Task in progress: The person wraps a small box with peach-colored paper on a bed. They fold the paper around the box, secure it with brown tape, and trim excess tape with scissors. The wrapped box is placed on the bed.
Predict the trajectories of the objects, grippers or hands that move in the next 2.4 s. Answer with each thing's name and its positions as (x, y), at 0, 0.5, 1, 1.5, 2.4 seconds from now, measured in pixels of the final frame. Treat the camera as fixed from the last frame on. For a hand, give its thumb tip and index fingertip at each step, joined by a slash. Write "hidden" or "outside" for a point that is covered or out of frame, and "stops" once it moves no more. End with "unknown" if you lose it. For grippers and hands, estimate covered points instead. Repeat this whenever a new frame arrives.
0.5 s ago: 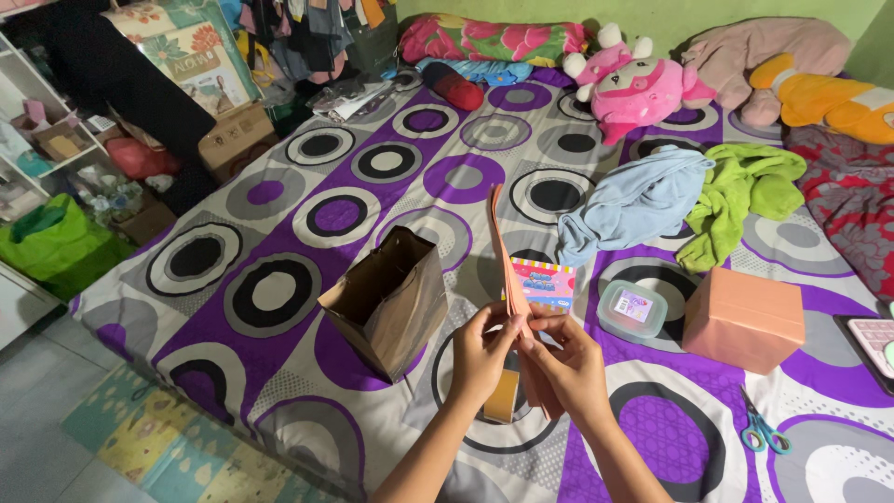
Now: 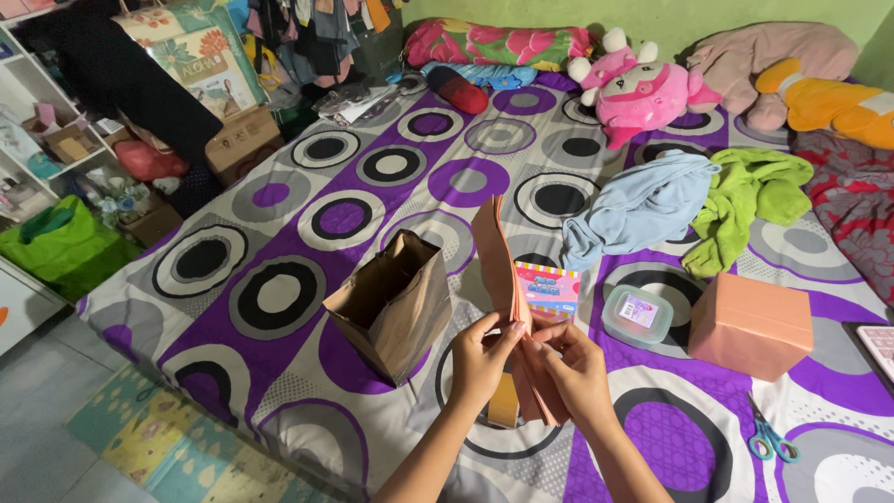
peach-colored wrapping paper sheets: (515, 307) (520, 314) (532, 313) (557, 317) outside
left hand: (521, 325)/(521, 321) (524, 332)/(524, 331) (537, 332)/(538, 329) (559, 340)/(556, 328) outside/(639, 476)
right hand: (535, 344)/(535, 341) (547, 346)/(544, 352) (548, 359)/(555, 348) (581, 363)/(582, 359) outside

